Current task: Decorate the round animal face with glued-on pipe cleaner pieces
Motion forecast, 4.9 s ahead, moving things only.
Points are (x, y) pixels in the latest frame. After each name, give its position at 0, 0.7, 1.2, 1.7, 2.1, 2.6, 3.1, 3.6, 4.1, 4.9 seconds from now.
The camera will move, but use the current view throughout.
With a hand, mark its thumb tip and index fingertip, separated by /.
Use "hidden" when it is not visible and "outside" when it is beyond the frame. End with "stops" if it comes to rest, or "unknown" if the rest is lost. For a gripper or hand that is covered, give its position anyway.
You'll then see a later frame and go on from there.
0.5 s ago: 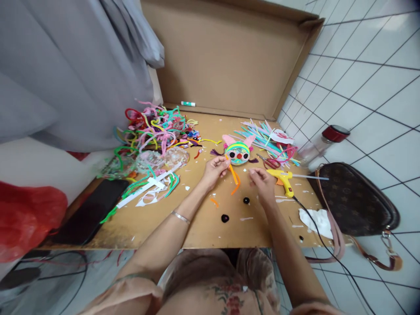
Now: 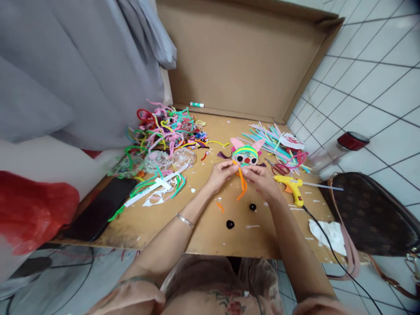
orange pipe cleaner piece: (241, 177) (244, 148) (243, 147) (249, 149) (253, 151) (256, 151) (254, 153) (253, 151) (251, 151) (249, 152)
left hand: (241, 166)/(239, 167) (230, 152)/(226, 148) (234, 149)/(231, 149) (246, 149)/(247, 149) (249, 151)/(248, 152) (248, 150)/(247, 150) (252, 154)/(252, 154) (248, 150)/(246, 151) (246, 149)/(244, 151) (243, 150)/(244, 153)
right hand: (242, 170)/(240, 172) (258, 152)/(252, 152) (255, 149)/(247, 150) (256, 151)/(248, 152) (261, 150)/(255, 149) (273, 149)/(269, 148) (259, 153)/(255, 155) (276, 150)/(273, 148) (259, 155)/(261, 156) (255, 154)/(255, 157)

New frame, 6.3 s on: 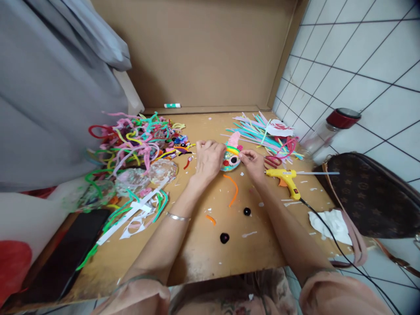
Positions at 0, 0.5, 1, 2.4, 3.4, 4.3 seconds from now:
left hand: (224, 149)/(225, 152) (223, 150)/(225, 154) (223, 150)/(226, 155) (227, 153)/(228, 158) (227, 153)/(229, 157) (207, 150)/(210, 154)
right hand: (238, 154)/(239, 155) (239, 153)/(239, 155) (238, 154)/(240, 155) (239, 154)/(243, 153) (241, 155)/(231, 154) (243, 153)/(233, 153)

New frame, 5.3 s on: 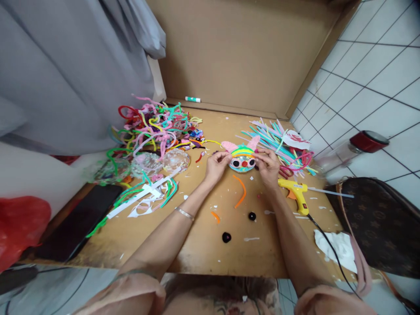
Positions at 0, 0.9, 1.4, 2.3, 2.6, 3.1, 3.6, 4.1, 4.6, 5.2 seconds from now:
left hand: (233, 156)/(231, 160) (233, 157)/(229, 160) (231, 158)/(228, 159) (233, 157)/(226, 157) (235, 157)/(229, 153) (235, 157)/(231, 154) (235, 157)/(230, 154) (235, 156)/(222, 158) (233, 157)/(233, 157) (232, 158)/(236, 156)
right hand: (256, 158)/(251, 155) (254, 157)/(252, 155) (252, 158)/(255, 154) (253, 160)/(262, 159) (254, 161)/(262, 160) (254, 161)/(262, 161) (253, 162)/(260, 161) (254, 163)/(258, 162) (253, 162)/(252, 161) (252, 162)/(250, 158)

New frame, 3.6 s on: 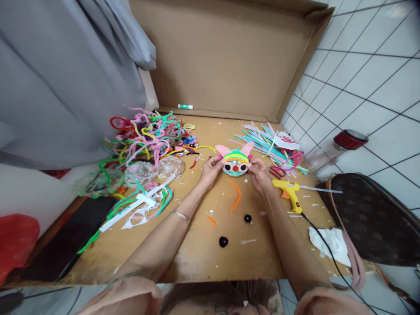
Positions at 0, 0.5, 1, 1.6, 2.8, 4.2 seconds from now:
left hand: (228, 161)/(224, 158) (228, 160)/(216, 162) (226, 161)/(226, 161) (225, 162)/(229, 160) (226, 161)/(230, 161) (226, 161)/(227, 158)
right hand: (246, 165)/(253, 163) (247, 165)/(251, 164) (246, 165)/(245, 163) stops

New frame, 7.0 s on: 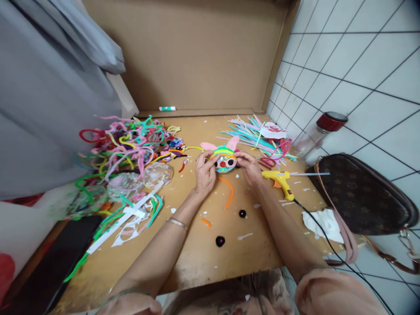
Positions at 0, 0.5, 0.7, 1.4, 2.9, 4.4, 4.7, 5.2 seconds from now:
orange pipe cleaner piece: (224, 155) (225, 156) (225, 156) (226, 156) (225, 155) (221, 159) (217, 159) (216, 155)
round animal face with pink ears: (224, 160) (224, 160) (224, 160) (224, 160) (224, 160) (219, 162) (217, 162) (216, 161)
left hand: (214, 162)/(222, 156) (214, 162)/(222, 156) (214, 162)/(222, 156) (214, 163)/(223, 156) (213, 163)/(222, 156) (215, 162)/(217, 159) (223, 164)/(211, 147) (226, 163)/(205, 144)
right hand: (236, 159)/(233, 156) (233, 159)/(235, 159) (233, 158)/(235, 160) (238, 161)/(237, 162) (236, 159)/(236, 161) (228, 162)/(224, 160) stops

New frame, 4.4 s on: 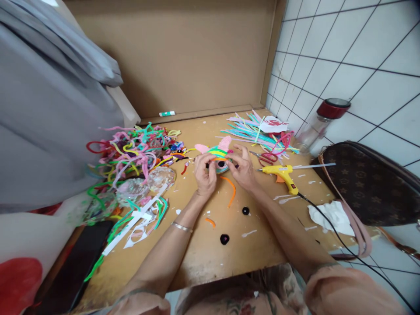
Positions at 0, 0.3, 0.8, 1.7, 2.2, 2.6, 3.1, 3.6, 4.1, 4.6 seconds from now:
orange pipe cleaner piece: (219, 158) (216, 158) (215, 155) (230, 144) (235, 141) (231, 142) (224, 150) (220, 150) (222, 149) (229, 150)
left hand: (213, 161)/(215, 158) (221, 163)/(208, 147) (225, 162)/(202, 144) (221, 162)/(205, 143) (222, 162)/(210, 145) (226, 165)/(218, 149) (226, 163)/(215, 148) (221, 161)/(214, 153) (220, 162)/(214, 156) (222, 162)/(214, 157)
right hand: (227, 160)/(223, 159) (227, 160)/(224, 161) (226, 160)/(224, 160) (226, 160)/(226, 161) (231, 154)/(233, 155) (234, 155)/(233, 155) (234, 156)/(233, 158) (233, 157)/(232, 159) (239, 157)/(237, 157) (245, 157)/(241, 155)

